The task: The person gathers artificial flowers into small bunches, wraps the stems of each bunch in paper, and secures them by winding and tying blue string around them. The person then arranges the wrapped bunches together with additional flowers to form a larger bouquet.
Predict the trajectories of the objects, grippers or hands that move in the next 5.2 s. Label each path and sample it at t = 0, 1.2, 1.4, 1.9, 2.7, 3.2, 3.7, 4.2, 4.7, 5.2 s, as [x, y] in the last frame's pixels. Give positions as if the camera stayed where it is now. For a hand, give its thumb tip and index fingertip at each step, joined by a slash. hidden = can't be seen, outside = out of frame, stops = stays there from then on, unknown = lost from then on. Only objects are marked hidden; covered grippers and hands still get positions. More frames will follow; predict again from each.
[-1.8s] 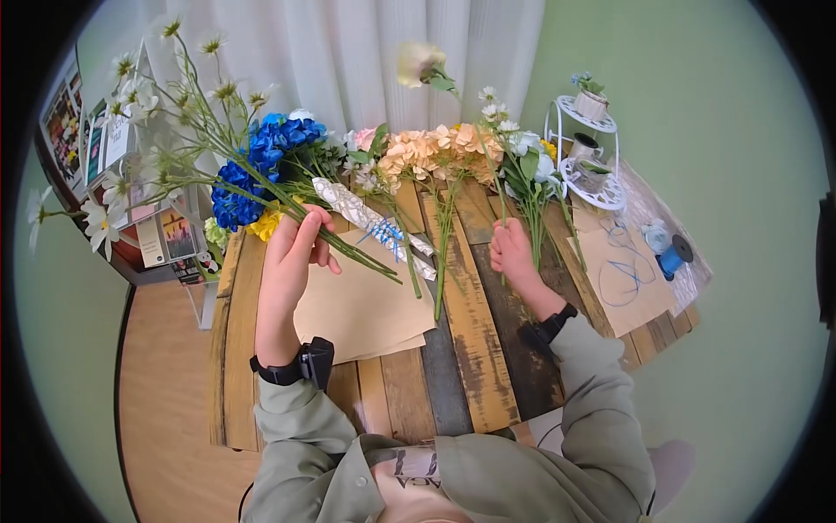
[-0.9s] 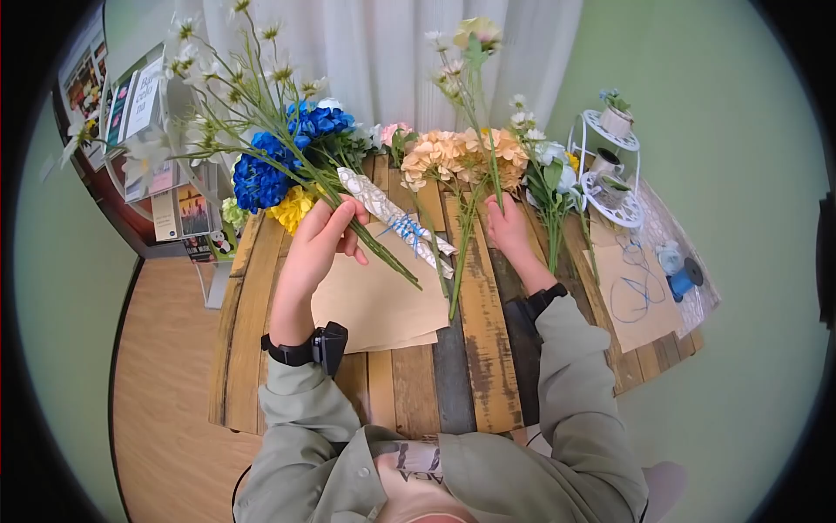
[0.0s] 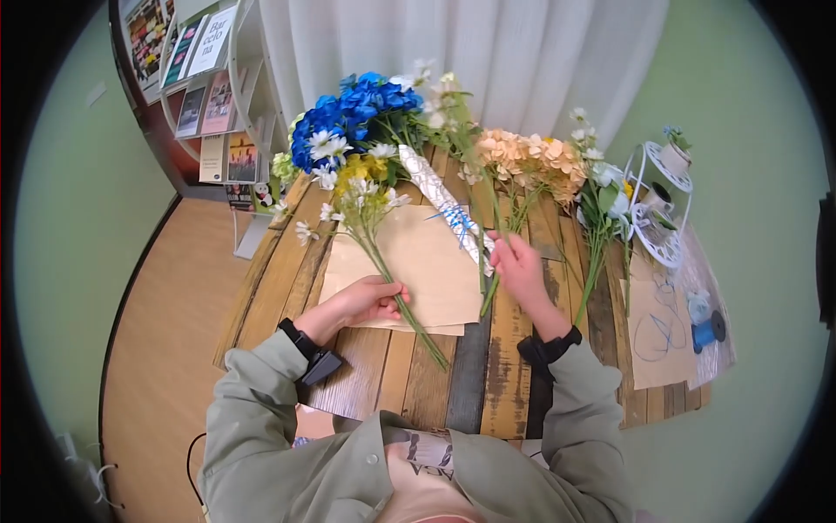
white daisy bunch: [362, 216] [337, 212] stops
peach hydrangea bunch: [525, 167] [535, 137] [537, 127] [521, 11] [561, 46] [371, 15] outside [329, 3] outside [388, 18]
pale blue rose bunch: [604, 203] [604, 203] [604, 203] [604, 203] [604, 203] [604, 203] [604, 203] [609, 203] [656, 160] [626, 37]
yellow-pink rose stem: [455, 105] [524, 90] [514, 86] [182, 30] outside hidden hidden hidden hidden hidden
pink rose stem: hidden hidden [495, 128] [442, 66] outside [233, 90] [223, 75] [184, 95] [179, 88] [193, 75]
left hand: [399, 283]/[407, 292] [506, 261]/[493, 270] [533, 268]/[518, 275] [516, 183]/[526, 163] [504, 176]/[500, 179] [442, 147]/[447, 181] [430, 157]/[433, 184] [410, 143]/[410, 174] [407, 146]/[407, 175] [453, 163]/[463, 188]
right hand: [498, 243]/[487, 240] [527, 224]/[529, 227] [525, 215]/[527, 211] [523, 235]/[512, 212] [515, 227]/[506, 229] [468, 251]/[450, 249] [565, 237]/[570, 241] [577, 270]/[587, 272] [640, 254]/[626, 256] [565, 210]/[563, 200]

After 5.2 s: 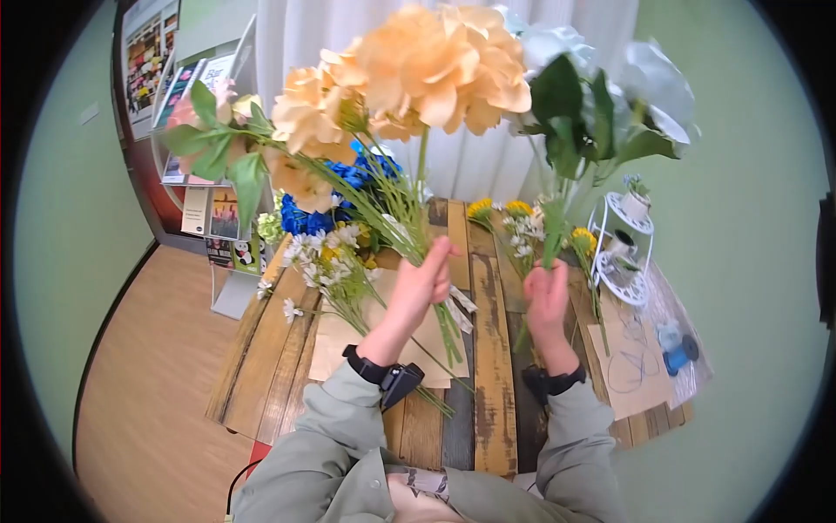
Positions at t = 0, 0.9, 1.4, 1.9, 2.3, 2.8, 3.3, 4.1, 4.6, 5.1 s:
peach hydrangea bunch: [392, 105] [408, 152] [299, 295] [202, 285] [141, 238] [290, 112] [321, 103] [231, 119] [241, 114] [268, 128]
pale blue rose bunch: [588, 111] [326, 91] [381, 194] [276, 164] [214, 142] [385, 50] [359, 62] [314, 86] [330, 88] [360, 98]
pink rose stem: [209, 131] [186, 212] [147, 244] [134, 224] [132, 197] [132, 165] [126, 115] [139, 172] [127, 157] [188, 158]
peach rose stem with bud: [547, 213] [547, 213] [547, 213] [547, 213] [547, 213] [547, 213] [547, 213] [547, 213] [552, 234] [512, 35]
yellow sunflower stem: [583, 242] [583, 242] [583, 242] [583, 242] [583, 242] [583, 242] [583, 242] [602, 214] [578, 242] [578, 242]
left hand: [444, 237]/[452, 258] [462, 274]/[460, 253] [376, 339]/[374, 312] [400, 244]/[408, 248] [381, 229]/[385, 236] [382, 220]/[384, 242] [356, 212]/[351, 215] [370, 208]/[368, 239] [375, 214]/[382, 243] [432, 242]/[439, 227]
right hand: [536, 270]/[534, 262] [435, 295]/[450, 270] [423, 309]/[425, 294] [418, 301]/[425, 297] [444, 290]/[426, 304] [549, 282]/[559, 278] [592, 283]/[592, 281] [578, 281]/[581, 284] [514, 278]/[516, 279] [479, 279]/[477, 274]

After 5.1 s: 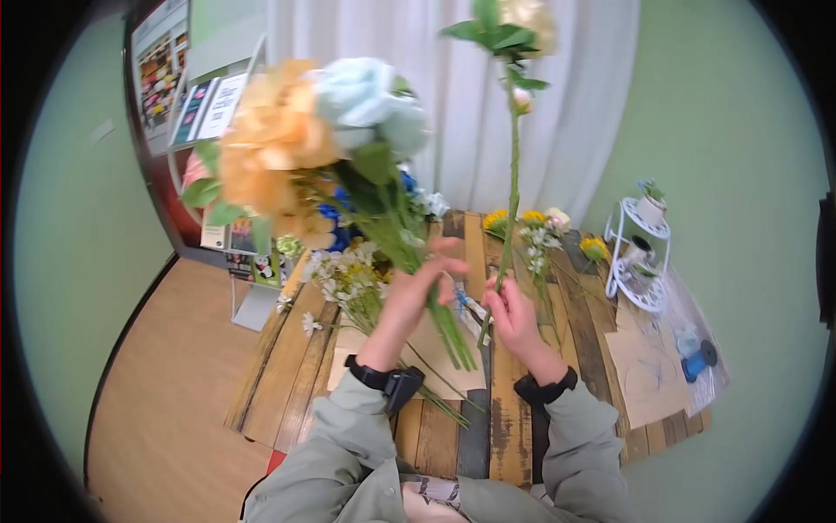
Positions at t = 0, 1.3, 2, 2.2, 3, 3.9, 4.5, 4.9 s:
peach hydrangea bunch: [281, 150] [346, 255] [285, 260] [299, 248] [359, 156] [338, 132] [293, 152] [314, 135]
pale blue rose bunch: [370, 118] [450, 273] [363, 213] [382, 209] [431, 98] [416, 119] [374, 115] [396, 120]
yellow-pink rose stem: hidden [257, 149] [199, 179] [219, 161] hidden hidden hidden hidden
pink rose stem: [205, 180] [227, 213] [181, 247] [198, 223] [207, 164] [244, 167] hidden hidden
peach rose stem with bud: [516, 46] [403, 84] [564, 16] [503, 22] [386, 26] [203, 56] [193, 193] [208, 157]
cream peony stem with pink buds: [556, 222] [556, 222] [556, 222] [556, 222] [556, 222] [556, 222] [562, 225] [583, 127]
left hand: [445, 258]/[452, 243] [474, 305]/[480, 284] [456, 277]/[471, 257] [464, 285]/[471, 258] [446, 261]/[453, 251] [437, 270]/[454, 252] [438, 258]/[437, 250] [446, 255]/[447, 252]
right hand: [492, 292]/[490, 287] [456, 331]/[457, 318] [508, 271]/[493, 287] [472, 286]/[464, 302] [450, 314]/[450, 293] [444, 304]/[453, 295] [521, 299]/[533, 301] [580, 275]/[580, 278]

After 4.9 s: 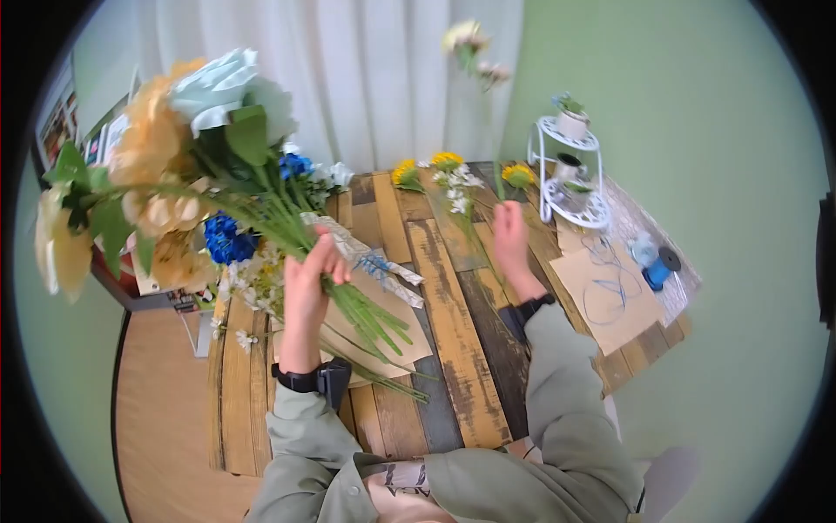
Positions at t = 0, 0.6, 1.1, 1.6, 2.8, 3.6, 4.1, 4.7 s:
peach hydrangea bunch: [157, 163] [155, 203] [168, 294] [177, 373] [125, 152] [143, 142] [157, 147] [137, 153]
pale blue rose bunch: [232, 111] [206, 146] [223, 235] [214, 291] [105, 296] [115, 282] [121, 268] [105, 279]
yellow-pink rose stem: hidden hidden [76, 244] [73, 365] hidden hidden hidden hidden
pink rose stem: hidden [110, 221] [85, 315] [110, 430] hidden hidden hidden hidden
peach rose stem with bud: [65, 242] [131, 326] hidden hidden hidden hidden hidden [153, 438]
cream peony stem with pink buds: [470, 52] [108, 262] [145, 393] [189, 483] hidden hidden hidden [109, 437]
yellow sunflower stem: [519, 177] [519, 177] [519, 177] [519, 177] [519, 177] [519, 177] [520, 184] [446, 169]
left hand: [324, 235]/[328, 231] [342, 251]/[333, 237] [298, 251]/[298, 248] [279, 253]/[275, 244] [273, 243]/[269, 222] [280, 245]/[279, 226] [276, 246]/[277, 225] [273, 245]/[275, 226]
right hand: [499, 210]/[500, 212] [360, 298]/[370, 300] [395, 293]/[397, 287] [430, 275]/[439, 270] [484, 215]/[491, 214] [499, 210]/[503, 213] [479, 250]/[501, 259] [448, 247]/[449, 240]

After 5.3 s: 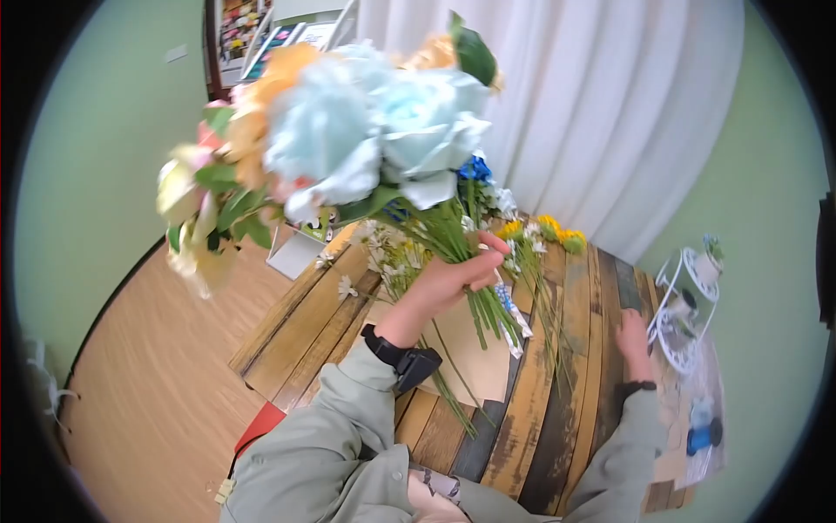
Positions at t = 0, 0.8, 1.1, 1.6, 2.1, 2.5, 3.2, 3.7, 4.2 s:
peach hydrangea bunch: [268, 118] [382, 104] [429, 88] [501, 97] [290, 110] [349, 68] [343, 80] [428, 53] [500, 116]
pale blue rose bunch: [372, 131] [554, 68] [556, 112] [563, 166] [384, 76] [471, 82] [458, 81] [493, 114] [574, 187]
pink rose stem: [216, 128] [279, 95] [303, 85] [340, 44] [223, 152] [270, 61] [249, 72] [242, 18] outside
peach rose stem with bud: [202, 259] [236, 80] outside [722, 123] [715, 178] [556, 224] stops
cream peony stem with pink buds: [186, 186] [399, 17] outside [648, 35] [520, 512] [533, 486] [572, 456] [586, 235] hidden
left hand: [498, 253]/[503, 246] [512, 273]/[525, 252] [508, 252]/[508, 274] [530, 270]/[538, 277] [404, 194]/[399, 219] [446, 206]/[435, 239] [442, 210]/[433, 242] [457, 224]/[450, 246] [518, 284]/[507, 260]
right hand: [622, 327]/[623, 321] [472, 329]/[479, 333] [498, 303]/[506, 290] [564, 243]/[570, 237] [627, 283]/[638, 279] [541, 332]/[555, 331] [586, 352]/[591, 338] [600, 300]/[593, 292] [499, 238]/[517, 230]

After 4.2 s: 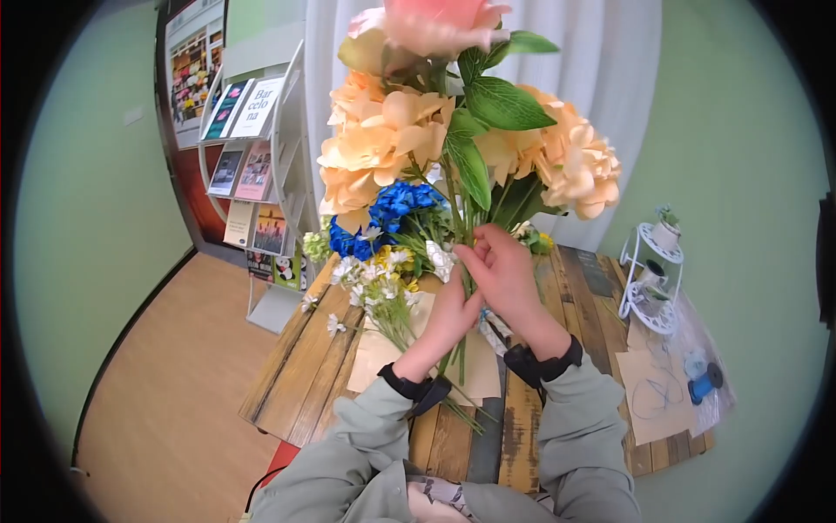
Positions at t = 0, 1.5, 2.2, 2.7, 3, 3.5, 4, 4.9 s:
peach hydrangea bunch: [444, 150] [415, 137] [259, 182] [275, 163] [286, 163] [314, 162] [523, 188] [557, 265]
pale blue rose bunch: [516, 196] [504, 164] [358, 129] [376, 138] [389, 138] [411, 137] [573, 208] [577, 297]
yellow-pink rose stem: [379, 52] [699, 110] [546, 203] [550, 237] [550, 237] [568, 237] hidden hidden
pink rose stem: [451, 33] [641, 96] [585, 197] [559, 250] [559, 250] hidden hidden hidden
peach rose stem with bud: [512, 231] [512, 231] [512, 231] [512, 231] [512, 231] [525, 231] [708, 129] hidden
cream peony stem with pink buds: hidden [517, 256] [517, 256] [517, 256] [517, 256] [545, 251] [706, 206] [484, 188]
yellow sunflower stem: [472, 247] [472, 247] [472, 247] [472, 247] [472, 247] [494, 243] [634, 100] [371, 145]
white daisy sprig: [482, 268] [482, 268] [482, 268] [482, 268] [482, 268] [506, 262] [683, 139] [416, 158]
left hand: [484, 287]/[472, 270] [487, 273]/[488, 284] [432, 246]/[424, 265] [433, 245]/[419, 274] [440, 248]/[426, 271] [450, 255]/[435, 282] [563, 278]/[549, 294] [488, 207]/[492, 206]
right hand: [460, 251]/[473, 241] [553, 242]/[544, 224] [573, 267]/[583, 261] [560, 299]/[587, 296] [517, 317]/[546, 303] [542, 313]/[545, 318] [648, 264]/[648, 271] [539, 326]/[511, 338]

